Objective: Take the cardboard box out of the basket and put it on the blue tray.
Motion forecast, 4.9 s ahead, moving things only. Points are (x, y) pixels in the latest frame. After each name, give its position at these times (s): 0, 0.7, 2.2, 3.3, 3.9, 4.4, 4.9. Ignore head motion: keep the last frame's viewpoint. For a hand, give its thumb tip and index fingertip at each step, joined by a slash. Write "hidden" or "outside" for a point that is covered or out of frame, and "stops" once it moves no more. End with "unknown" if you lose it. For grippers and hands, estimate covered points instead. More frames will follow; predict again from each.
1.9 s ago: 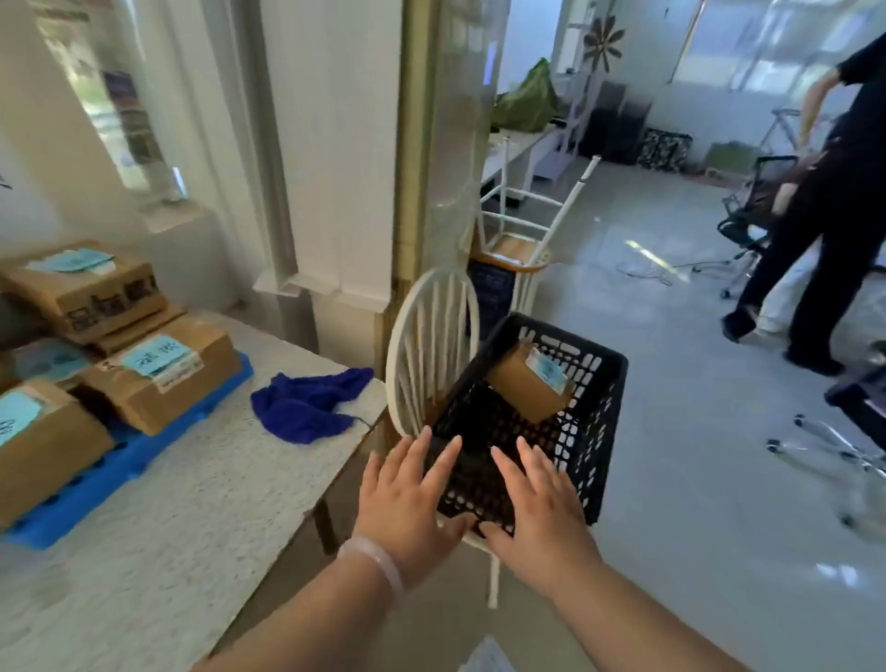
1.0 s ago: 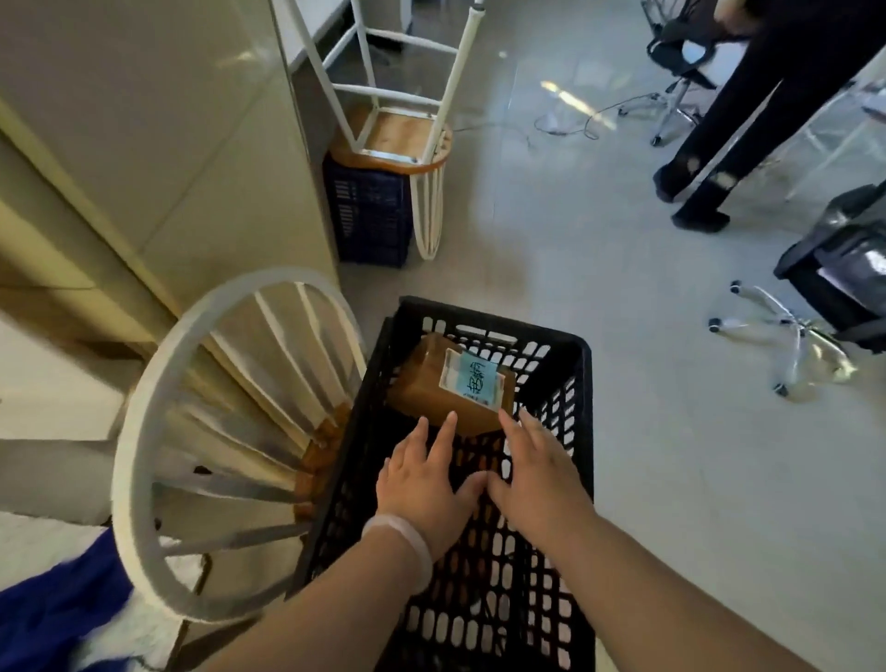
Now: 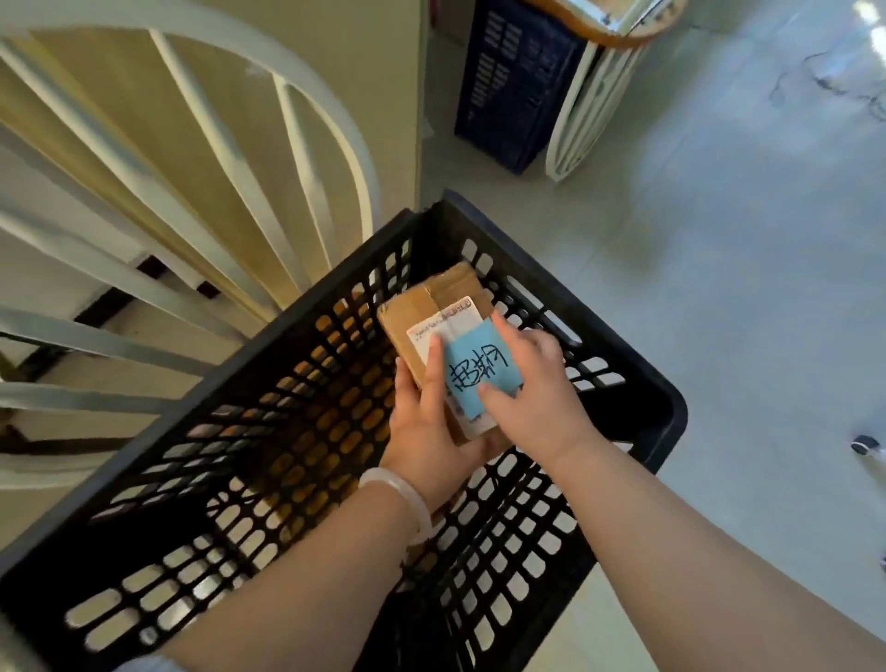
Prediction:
cardboard box with blue sticky note: (457, 360) (227, 447) hidden hidden hidden hidden hidden

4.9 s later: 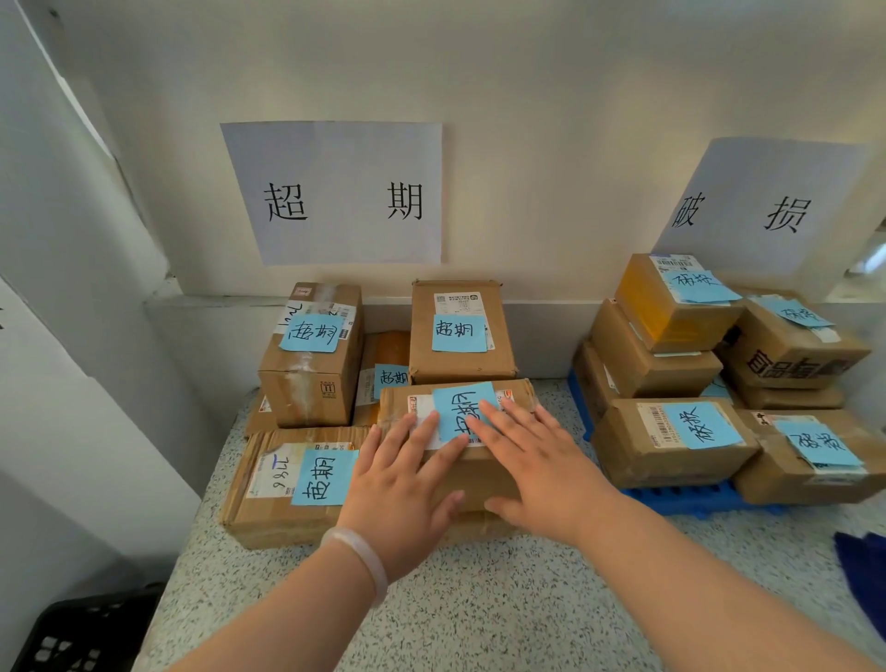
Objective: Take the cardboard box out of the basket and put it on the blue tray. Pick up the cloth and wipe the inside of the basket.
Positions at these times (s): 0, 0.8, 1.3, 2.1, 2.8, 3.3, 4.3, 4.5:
left hand: (460, 494)/(456, 444) (714, 664)/(681, 549) unknown
right hand: (479, 494)/(471, 406) outside/(771, 579) unknown

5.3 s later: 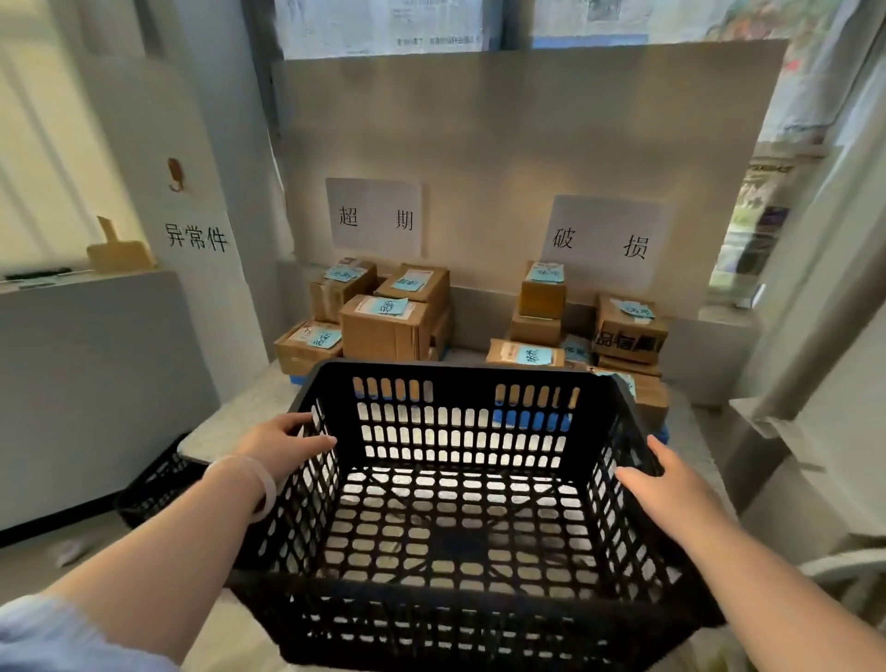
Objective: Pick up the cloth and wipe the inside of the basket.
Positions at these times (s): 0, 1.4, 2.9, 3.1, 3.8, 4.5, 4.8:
black plastic basket: (464, 520) (439, 431) (445, 421) stops
dark blue cloth: hidden hidden (647, 377) (578, 323) (393, 335) (424, 367) (549, 385)
left hand: (336, 438)/(317, 415) (419, 387)/(411, 344) (501, 384)/(495, 357) (452, 370)/(446, 345) (369, 340)/(370, 317) stops
right hand: (619, 463)/(649, 431) (567, 397)/(596, 393) (641, 369)/(648, 375) (571, 316)/(573, 314) (384, 339)/(398, 327) (435, 384)/(435, 359) (539, 387)/(559, 376)

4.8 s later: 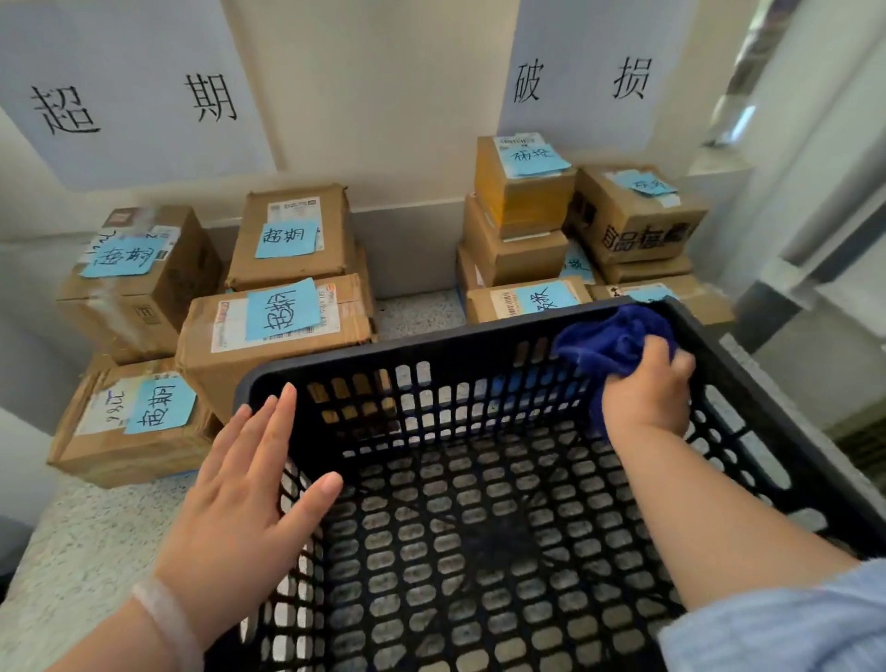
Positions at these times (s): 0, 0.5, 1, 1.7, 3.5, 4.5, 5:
dark blue cloth: (613, 353) (537, 364) (398, 401) (334, 416) (346, 440) (560, 394) (306, 451)
left hand: (334, 479)/(294, 379) (332, 483)/(291, 380) (333, 481)/(292, 384) (341, 477)/(300, 386) (333, 479)/(297, 386) (339, 475)/(307, 384) (286, 451)/(244, 377)
right hand: (614, 369)/(638, 341) (506, 362)/(539, 361) (351, 406)/(382, 397) (313, 436)/(318, 430) (313, 457)/(324, 434) (539, 404)/(555, 401) (272, 449)/(288, 455)

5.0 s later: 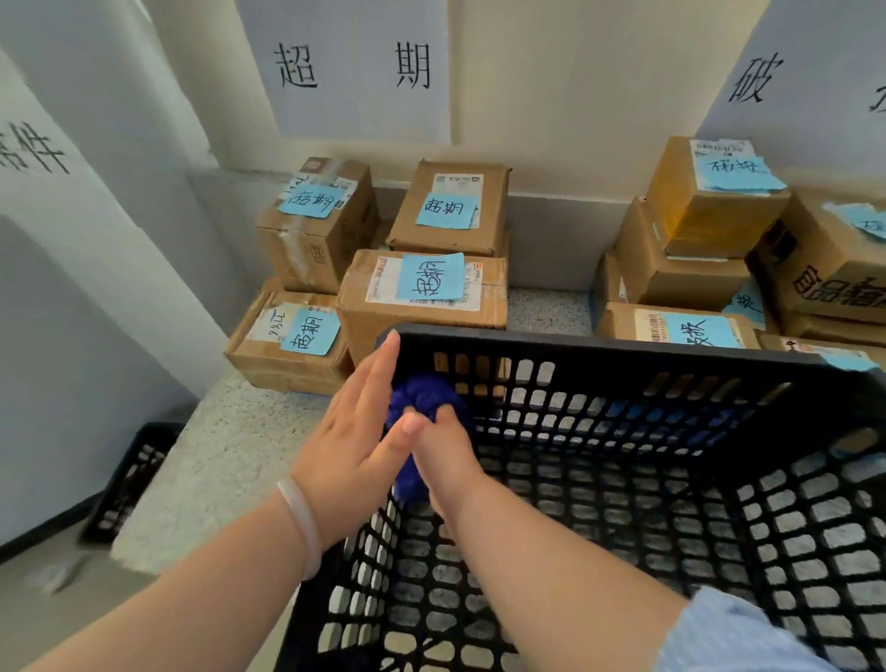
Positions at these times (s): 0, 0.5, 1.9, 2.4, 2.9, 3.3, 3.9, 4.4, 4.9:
dark blue cloth: (419, 413) (405, 417) (407, 487) (386, 597) (418, 478) (398, 630) (453, 464) (485, 661) (512, 534)
left hand: (424, 413)/(400, 334) (302, 648)/(276, 531) (289, 619)/(214, 553) (294, 622)/(213, 556) (287, 618)/(207, 560) (286, 618)/(214, 559) (281, 604)/(215, 559) (288, 614)/(222, 558) (280, 600)/(231, 554)
right hand: (394, 402)/(402, 410) (382, 437)/(385, 414) (390, 525)/(398, 519) (404, 622)/(396, 615) (426, 521)/(424, 506) outside (482, 490)/(466, 476) outside (537, 563)/(512, 551)

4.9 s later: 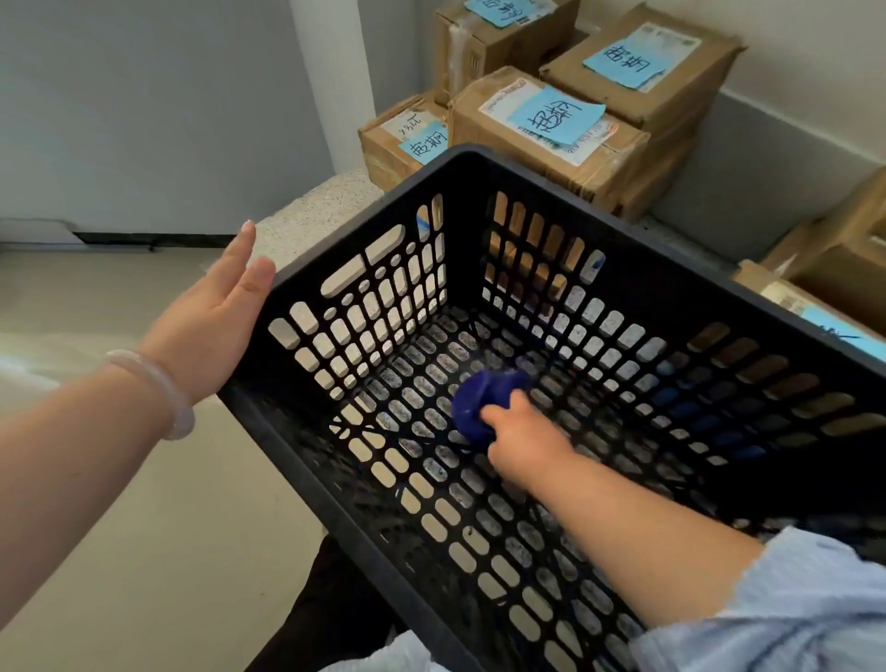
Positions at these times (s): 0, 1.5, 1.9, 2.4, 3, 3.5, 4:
dark blue cloth: (487, 403) (602, 461) (626, 493) (667, 529) (824, 493) (880, 549) outside
left hand: (266, 254)/(259, 216) (267, 257)/(248, 218) (267, 245)/(245, 197) (552, 404)/(623, 280) (831, 418)/(846, 416) (875, 616)/outside outside
right hand: (491, 436)/(479, 417) (634, 472)/(614, 458) (631, 552)/(634, 529) (728, 586)/(641, 544) outside outside outside

